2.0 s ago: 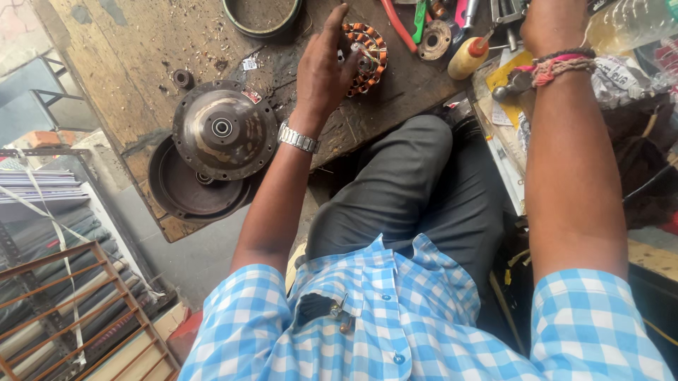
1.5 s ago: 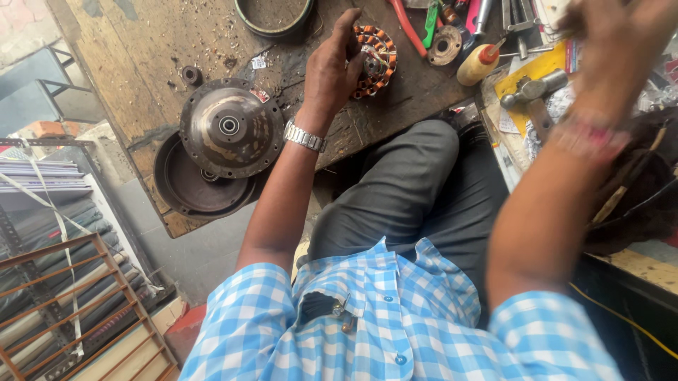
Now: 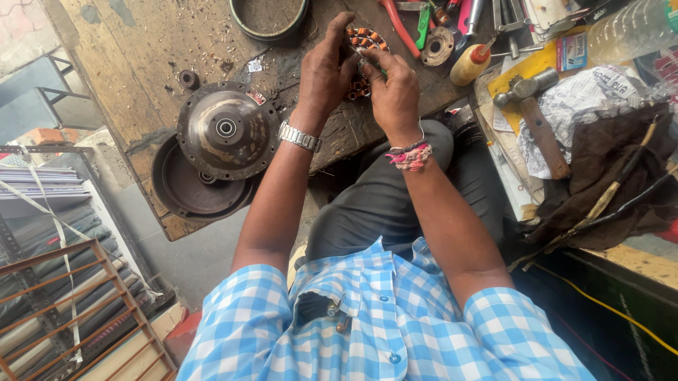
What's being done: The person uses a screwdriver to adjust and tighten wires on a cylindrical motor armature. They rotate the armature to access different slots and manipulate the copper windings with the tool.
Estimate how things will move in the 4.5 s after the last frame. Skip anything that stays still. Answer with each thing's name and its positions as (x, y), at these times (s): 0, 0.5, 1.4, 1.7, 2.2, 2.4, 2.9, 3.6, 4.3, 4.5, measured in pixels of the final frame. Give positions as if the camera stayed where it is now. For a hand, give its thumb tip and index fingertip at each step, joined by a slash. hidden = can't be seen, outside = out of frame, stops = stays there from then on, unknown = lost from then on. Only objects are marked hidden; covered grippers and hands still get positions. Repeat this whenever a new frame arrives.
green-handled screwdriver: (376, 68) (378, 73) (380, 76) (379, 73) (380, 67) (377, 70) (366, 65) (378, 71) (378, 125) (373, 112)
right hand: (365, 67)/(366, 52) (366, 69)/(366, 52) (368, 72)/(368, 55) (367, 68)/(366, 53) (373, 71)/(374, 56) (371, 71)/(368, 61) (372, 68)/(364, 59) (365, 70)/(363, 50) (385, 124)/(380, 112) (380, 112)/(376, 100)

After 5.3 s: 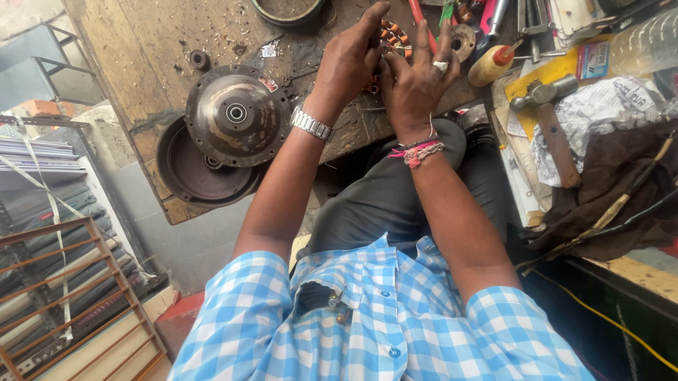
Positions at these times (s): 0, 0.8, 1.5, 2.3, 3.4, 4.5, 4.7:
left hand: (378, 46)/outside (379, 45)/outside (373, 44)/outside (376, 45)/outside (372, 46)/outside (376, 45)/(369, 9) (377, 45)/(368, 10)

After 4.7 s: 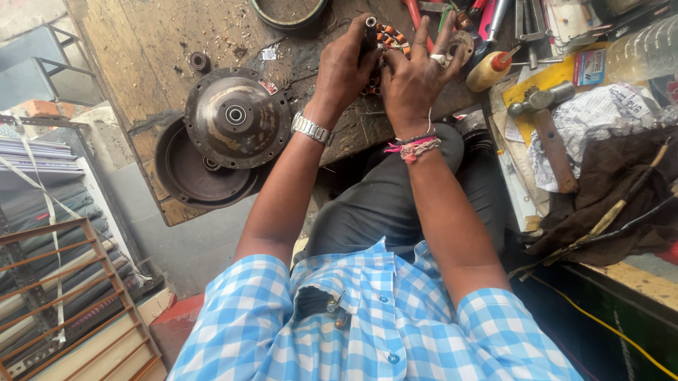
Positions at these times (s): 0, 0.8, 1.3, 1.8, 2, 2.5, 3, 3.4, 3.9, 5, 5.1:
copper-wound motor armature: (381, 57) (381, 58) (379, 61) (375, 65) (374, 65) (372, 64) (374, 64) (371, 65) (355, 67) (356, 81) (356, 81)
green-handled screwdriver: (374, 112) (374, 112) (374, 112) (390, 120) (410, 114) (444, 50) (418, 56) (426, 57) (390, 47) (382, 47) (382, 46)
left hand: (377, 50)/(368, 16) (375, 51)/(366, 21) (373, 56)/(369, 28) (371, 66)/(368, 41) (373, 69)/(372, 52) (376, 80)/(379, 65) (376, 81)/(381, 66) (369, 66)/(364, 52) (353, 39)/(352, 23) (357, 53)/(359, 29) (358, 53)/(360, 29)
right hand: (385, 62)/(386, 58) (380, 68)/(389, 67) (385, 77)/(392, 67) (395, 124)/(402, 113) (411, 119)/(417, 109) (450, 49)/(461, 33) (412, 53)/(425, 43) (428, 58)/(438, 54) (386, 50)/(394, 32) (376, 47)/(381, 35) (376, 47)/(381, 34)

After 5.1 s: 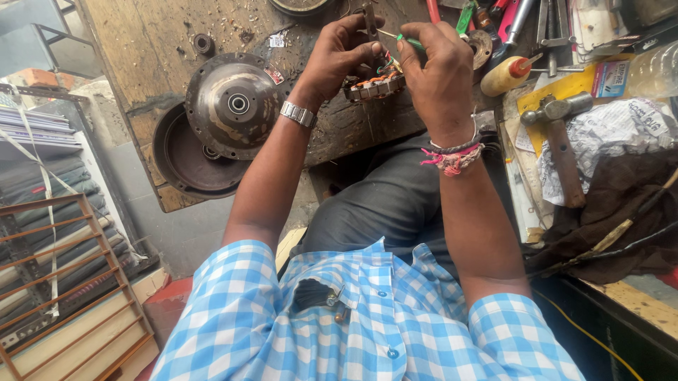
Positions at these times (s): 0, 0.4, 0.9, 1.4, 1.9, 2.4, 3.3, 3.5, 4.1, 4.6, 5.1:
copper-wound motor armature: (374, 76) (376, 78) (381, 76) (388, 81) (379, 79) (389, 78) (385, 78) (393, 77) (383, 62) stops
green-handled screwdriver: (408, 41) (390, 37) (408, 32) (407, 20) (411, 14) (415, 8) (397, 34) (465, 44) (428, 59) hidden hidden
left hand: (378, 48)/(382, 22) (381, 48)/(386, 23) (381, 45)/(385, 21) (385, 54)/(389, 24) (383, 49)/(385, 23) (386, 52)/(389, 23) (382, 47)/(384, 27) (384, 52)/(383, 29) (389, 60)/(377, 35) (398, 106)/(383, 43) (391, 102)/(375, 39)
right hand: (400, 42)/(407, 30) (399, 47)/(396, 30) (411, 41)/(413, 27) (401, 25)/(398, 17) (400, 45)/(393, 32) (406, 13)/(413, 6) (407, 38)/(411, 24) (462, 50)/(473, 44) (422, 83)/(428, 65) (396, 68)/(404, 31) (394, 82)/(399, 77)

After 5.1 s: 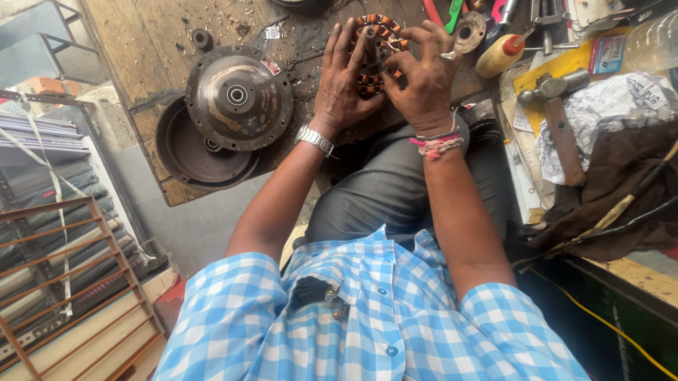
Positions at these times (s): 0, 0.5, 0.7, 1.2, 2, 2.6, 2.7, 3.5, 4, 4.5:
right hand: (386, 72)/(391, 67) (380, 65)/(384, 56) (381, 66)/(383, 56) (390, 60)/(385, 51) (384, 58)/(385, 60) (379, 59)/(377, 59) (380, 59)/(379, 59) (379, 59)/(380, 57) (378, 59)/(385, 60) (379, 56)/(388, 58)

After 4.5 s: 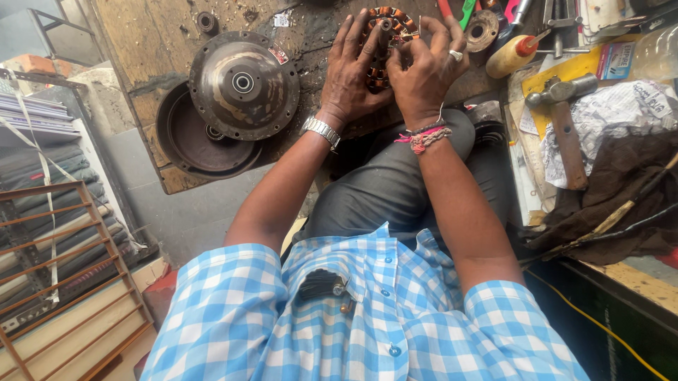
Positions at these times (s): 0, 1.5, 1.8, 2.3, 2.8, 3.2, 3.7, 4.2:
right hand: (394, 52)/(402, 55) (391, 53)/(398, 53) (391, 58)/(397, 54) (390, 55)/(393, 53) (391, 56)/(391, 49) (389, 56)/(394, 51) (393, 53)/(397, 47) (388, 53)/(391, 48)

